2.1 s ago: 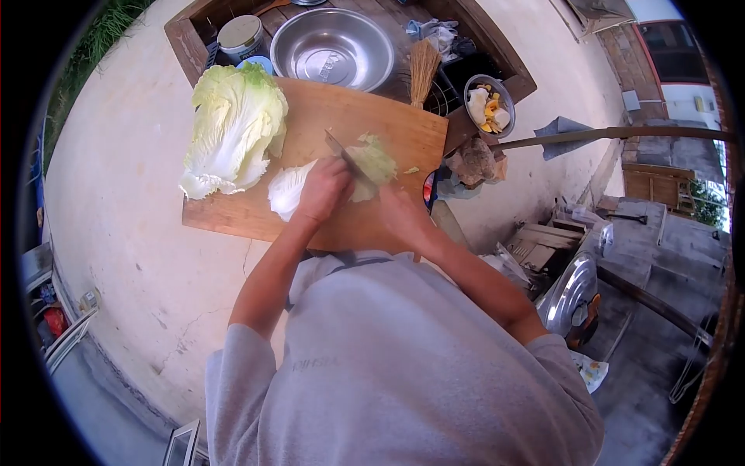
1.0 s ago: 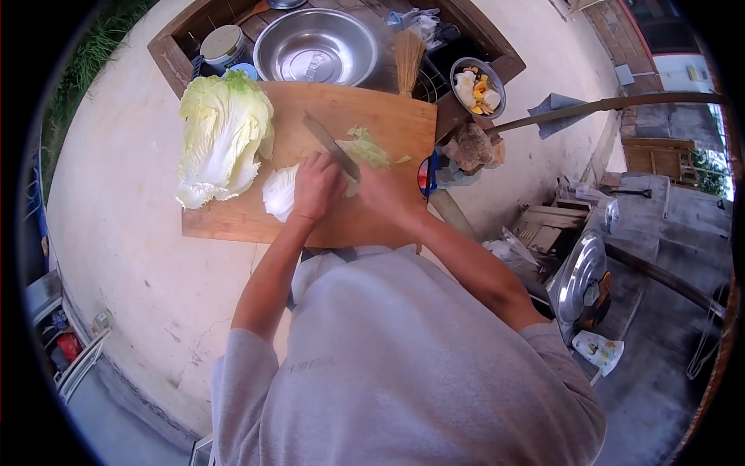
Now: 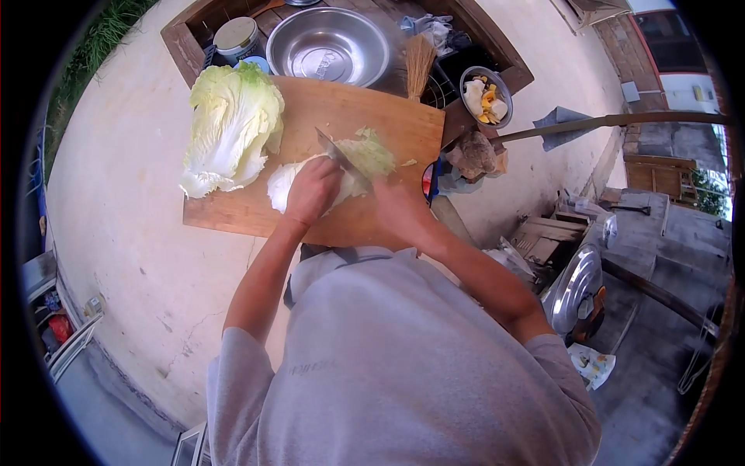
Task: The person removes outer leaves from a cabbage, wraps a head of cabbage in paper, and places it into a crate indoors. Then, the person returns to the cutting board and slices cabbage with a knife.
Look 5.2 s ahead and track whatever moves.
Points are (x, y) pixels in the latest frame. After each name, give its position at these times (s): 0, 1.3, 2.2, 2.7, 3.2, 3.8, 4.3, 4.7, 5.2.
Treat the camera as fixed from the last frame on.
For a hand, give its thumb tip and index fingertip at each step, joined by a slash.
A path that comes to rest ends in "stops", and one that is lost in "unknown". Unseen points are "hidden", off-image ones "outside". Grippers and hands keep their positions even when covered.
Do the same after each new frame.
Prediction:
steel kitchen cleaver: (343, 160) (324, 151) (325, 160) (324, 162) (321, 159) (323, 160) (322, 159) (320, 170) (324, 174)
small bunch of napa cabbage leaves: (310, 183) (303, 183) (303, 184) (302, 184) (303, 184) (296, 184) stops
left hand: (337, 181)/(342, 173) (334, 181)/(336, 176) (329, 181)/(329, 180) (328, 181)/(327, 179) (320, 187)/(323, 181) (317, 185)/(318, 180) (315, 184)/(315, 179) stops
right hand: (380, 199)/(381, 188) (358, 194)/(361, 185) (363, 200)/(365, 189) (358, 200)/(361, 190) (358, 199)/(360, 191) (354, 206)/(357, 195) (349, 197)/(351, 186) (353, 206)/(355, 195) (356, 211)/(357, 199)

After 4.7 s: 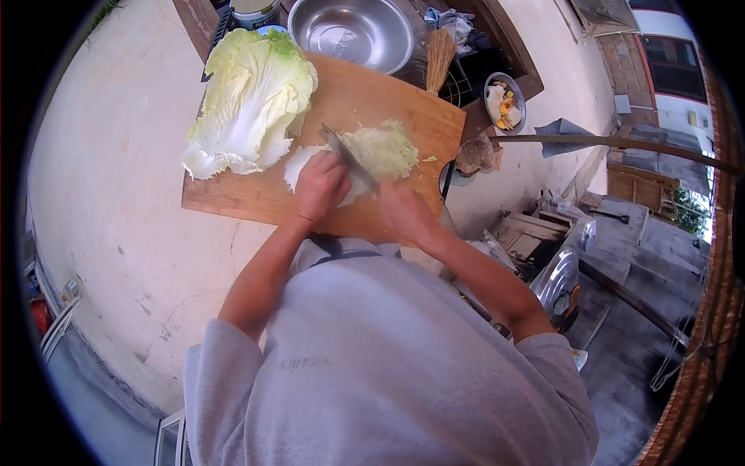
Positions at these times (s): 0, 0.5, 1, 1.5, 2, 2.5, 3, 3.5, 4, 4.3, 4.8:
steel kitchen cleaver: (350, 160) (356, 165) (353, 167) (348, 156) (368, 157) (361, 144) (350, 144) (349, 148) (350, 153) (362, 161) (358, 160)
small bunch of napa cabbage leaves: (322, 172) (322, 173) (322, 174) (329, 174) (345, 168) (346, 167) (343, 166) stops
left hand: (343, 177)/(344, 173) (341, 175)/(342, 172) (339, 175)/(339, 172) (338, 183)/(339, 169) (354, 176)/(359, 160) (353, 174)/(358, 160) (352, 175)/(357, 160) (352, 176)/(353, 162) (351, 175)/(350, 163) stops
right hand: (382, 201)/(386, 190) (387, 207)/(390, 195) (386, 208)/(390, 195) (378, 196)/(381, 185) (402, 201)/(403, 185) (385, 189)/(390, 177) (379, 190)/(384, 180) (381, 193)/(385, 181) (382, 197)/(385, 185) (391, 204)/(394, 191) (388, 206)/(392, 192)

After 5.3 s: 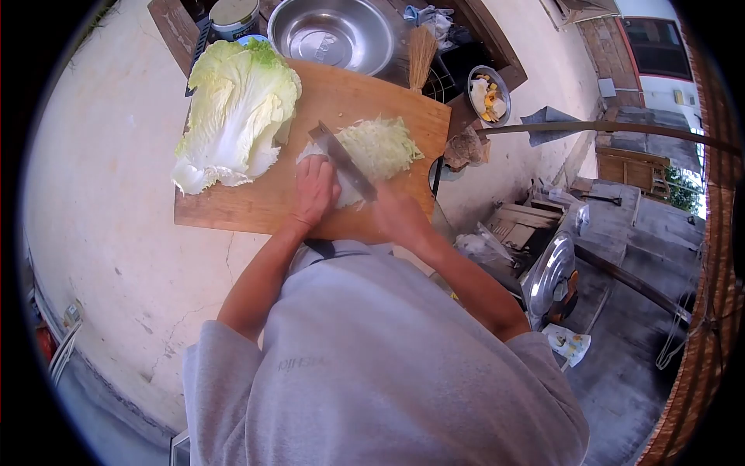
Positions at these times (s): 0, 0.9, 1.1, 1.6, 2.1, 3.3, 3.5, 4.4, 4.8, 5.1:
steel kitchen cleaver: (343, 162) (344, 175) (329, 164) (327, 165) (340, 177) (329, 166) (338, 180) (329, 177) (330, 174) (331, 184)
left hand: (331, 178)/(331, 169) (326, 178)/(326, 171) (326, 177)/(325, 170) (325, 177)/(323, 171) (325, 191)/(325, 181) (324, 190)/(324, 184) (324, 190)/(323, 184) (318, 194)/(321, 184) stops
right hand: (375, 204)/(379, 192) (381, 219)/(385, 207) (359, 202)/(363, 192) (358, 206)/(362, 195) (378, 219)/(381, 207) (361, 210)/(363, 197) (375, 221)/(376, 207) (361, 215)/(362, 200) (367, 216)/(368, 203) (365, 222)/(367, 209)

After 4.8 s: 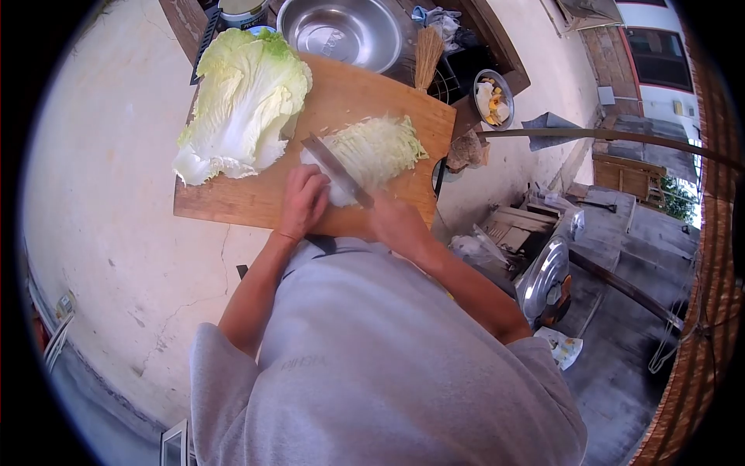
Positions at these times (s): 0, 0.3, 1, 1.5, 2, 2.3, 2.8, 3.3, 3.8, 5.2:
steel kitchen cleaver: (338, 170) (338, 180) (341, 185) (327, 173) (336, 188) (323, 180) (335, 190) (327, 186) (328, 186) (332, 192)
right hand: (373, 214)/(375, 201) (371, 220)/(373, 206) (380, 229)/(378, 210) (356, 213)/(357, 201) (375, 231)/(377, 217) (354, 219)/(358, 208) (372, 233)/(374, 219) (356, 221)/(359, 210) (363, 226)/(364, 215) (370, 234)/(372, 223)

